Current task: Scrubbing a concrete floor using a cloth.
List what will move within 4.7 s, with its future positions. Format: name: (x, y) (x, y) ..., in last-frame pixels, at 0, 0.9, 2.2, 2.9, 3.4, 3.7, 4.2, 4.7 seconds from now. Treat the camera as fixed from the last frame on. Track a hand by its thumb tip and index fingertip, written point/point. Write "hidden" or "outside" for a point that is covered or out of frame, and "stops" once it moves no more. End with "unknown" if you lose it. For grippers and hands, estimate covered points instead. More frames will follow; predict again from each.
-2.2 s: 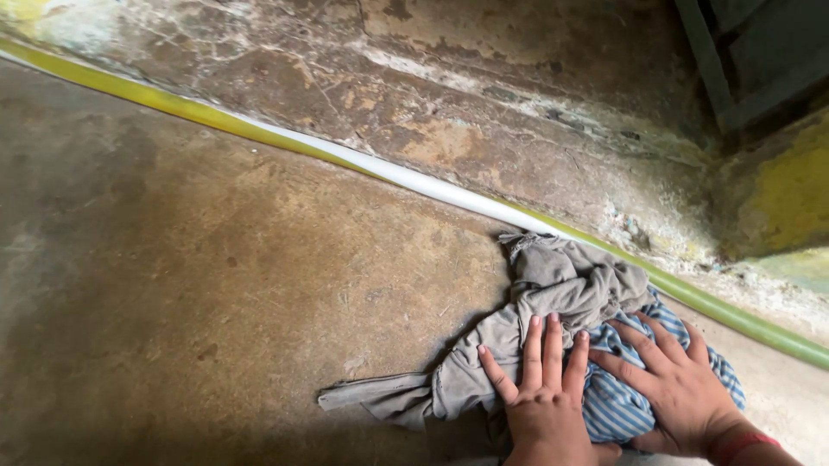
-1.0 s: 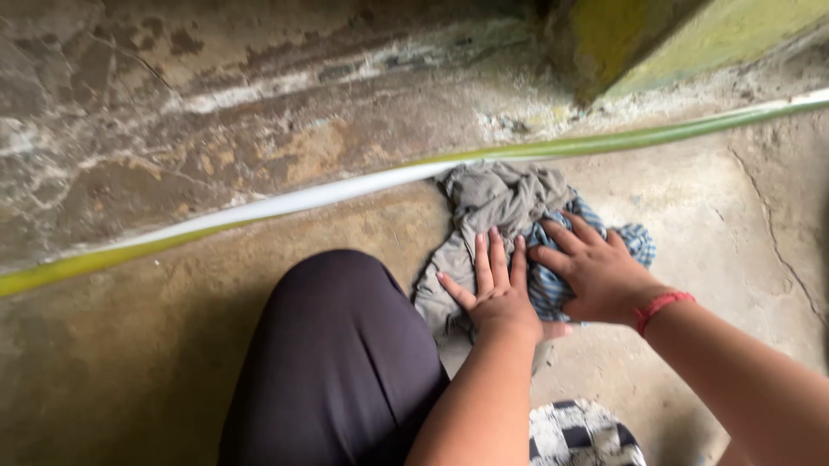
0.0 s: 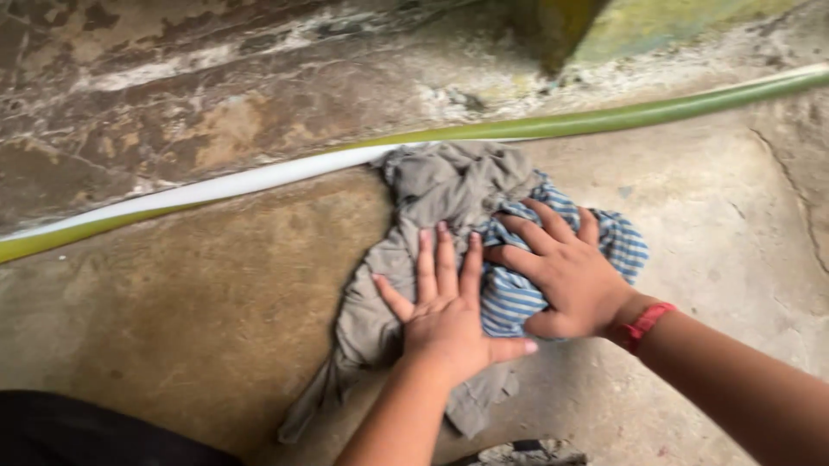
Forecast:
grey and blue-striped cleaning rag: (473, 259) (510, 267) (600, 321) (700, 377) (699, 359) (704, 357) (712, 363) (708, 319)
left hand: (532, 354)/(470, 232) (494, 378)/(524, 250) (570, 417)/(635, 322) outside/(726, 386) outside/(722, 374) outside/(725, 375) outside/(729, 375) (652, 407)/(643, 285)
right hand: (533, 323)/(491, 252) (537, 355)/(541, 277) outside unknown

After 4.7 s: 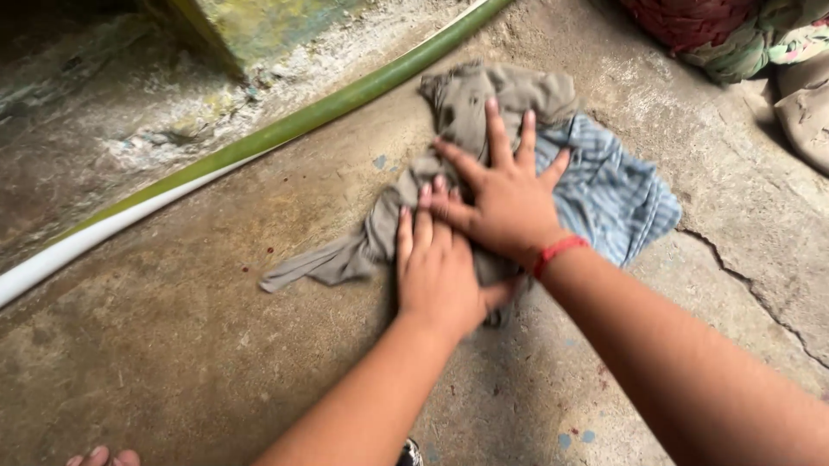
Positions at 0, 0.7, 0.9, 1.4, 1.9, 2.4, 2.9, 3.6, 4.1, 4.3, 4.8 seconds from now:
grey and blue-striped cleaning rag: (505, 188) (744, 320) (793, 412) (755, 440) (595, 261) (572, 284) (527, 372) (600, 351) (596, 369) stops
left hand: (519, 281)/(453, 193) (685, 451)/(663, 339) outside/(726, 437) outside/(673, 426) (564, 378)/(539, 288) (512, 244)/(533, 221) (493, 359)/(525, 309) (596, 342)/(600, 279) (598, 351)/(609, 290) (594, 357)/(605, 294) (595, 359)/(604, 297)
right hand: (425, 208)/(437, 149) (675, 335)/(703, 302) (738, 420)/(775, 395) outside/(683, 417) (542, 291)/(572, 233) (501, 329)/(555, 258) outside/(498, 386) (618, 426)/(612, 344) (569, 416)/(628, 342) (563, 422)/(622, 351) (566, 426)/(617, 359)

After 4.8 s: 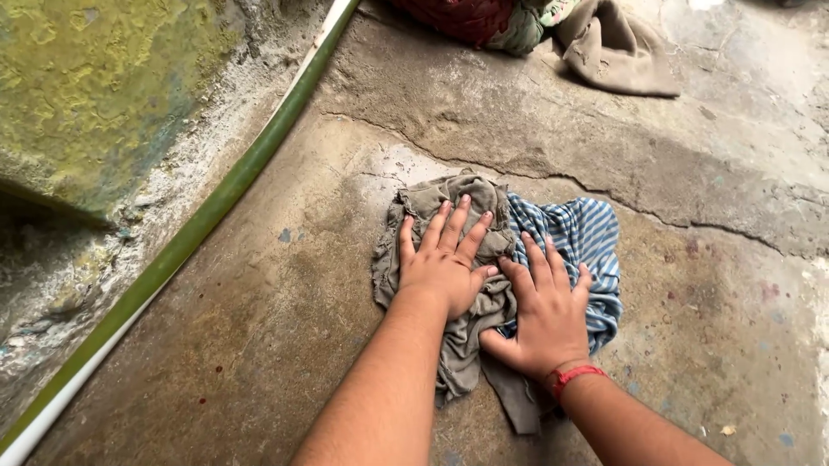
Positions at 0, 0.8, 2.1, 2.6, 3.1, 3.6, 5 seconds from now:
grey and blue-striped cleaning rag: (492, 278) (485, 264) (555, 399) (520, 371) (536, 360) (634, 258) (803, 310)
left hand: (492, 270)/(485, 216) (477, 256)/(476, 210) (543, 401)/(566, 319) (511, 366)/(540, 295) (513, 353)/(542, 284) (624, 267)/(616, 198) (795, 301)/(808, 256)
right hand: (482, 333)/(504, 262) (474, 318)/(497, 253) outside/(543, 389) (472, 458)/(514, 355) (498, 433)/(526, 344) (636, 316)/(633, 253) (794, 354)/(823, 307)

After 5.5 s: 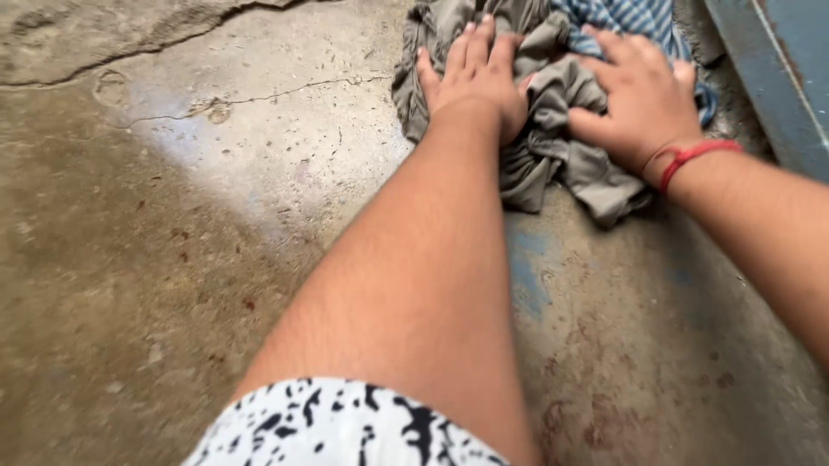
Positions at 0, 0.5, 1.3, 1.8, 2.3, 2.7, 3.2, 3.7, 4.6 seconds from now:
grey and blue-striped cleaning rag: (551, 91) (545, 197) outside (447, 224) (451, 139) (466, 166) (464, 273) outside (461, 230)
left hand: (529, 75)/(510, 35) (505, 180)/(500, 131) outside (408, 200)/(391, 125) (410, 112)/(413, 48) (417, 171)/(428, 89) (420, 302)/(414, 212) outside/(424, 431) (426, 225)/(411, 157)
right hand: (570, 122)/(575, 61) (546, 232)/(565, 171) outside (460, 264)/(466, 191) (466, 149)/(487, 128) (469, 172)/(501, 171) (471, 304)/(490, 263) (580, 427)/(558, 375) (483, 112)/(484, 67)

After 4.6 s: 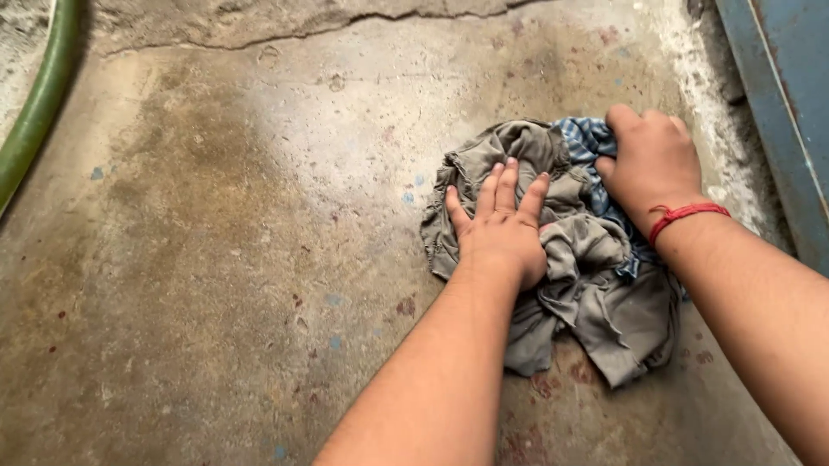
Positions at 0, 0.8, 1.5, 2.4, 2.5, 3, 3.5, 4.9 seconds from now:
grey and blue-striped cleaning rag: (557, 239) (556, 236) (536, 334) (465, 336) (448, 284) (419, 180) (417, 192) (385, 168)
left hand: (538, 226)/(540, 174) (532, 222)/(543, 172) (521, 303)/(513, 256) (455, 373)/(428, 306) (439, 312)/(409, 249) (407, 186)/(387, 134) (409, 202)/(392, 154) (392, 207)/(353, 167)
right hand: (603, 158)/(616, 127) (609, 175)/(614, 143) (581, 275)/(577, 244) (446, 345)/(499, 288) (422, 275)/(470, 226) (396, 148)/(430, 119) (401, 166)/(432, 142) (346, 131)/(382, 98)

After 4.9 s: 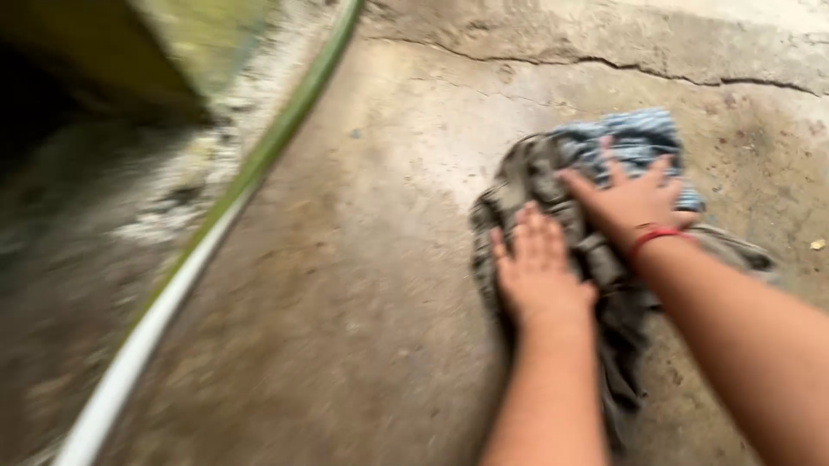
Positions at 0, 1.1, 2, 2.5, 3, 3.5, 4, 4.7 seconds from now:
grey and blue-striped cleaning rag: (596, 233) outside outside (467, 404) (464, 324) (508, 410) outside outside
left hand: (593, 285)/(549, 220) outside outside (426, 448)/(380, 340) (446, 380)/(394, 294) (469, 446)/(444, 377) outside/(485, 456) outside/(494, 459)
right hand: (562, 177)/(610, 142) outside outside/(669, 447) (413, 369)/(507, 314) (421, 295)/(474, 238) (479, 401)/(514, 332) outside/(590, 438) outside/(559, 451)

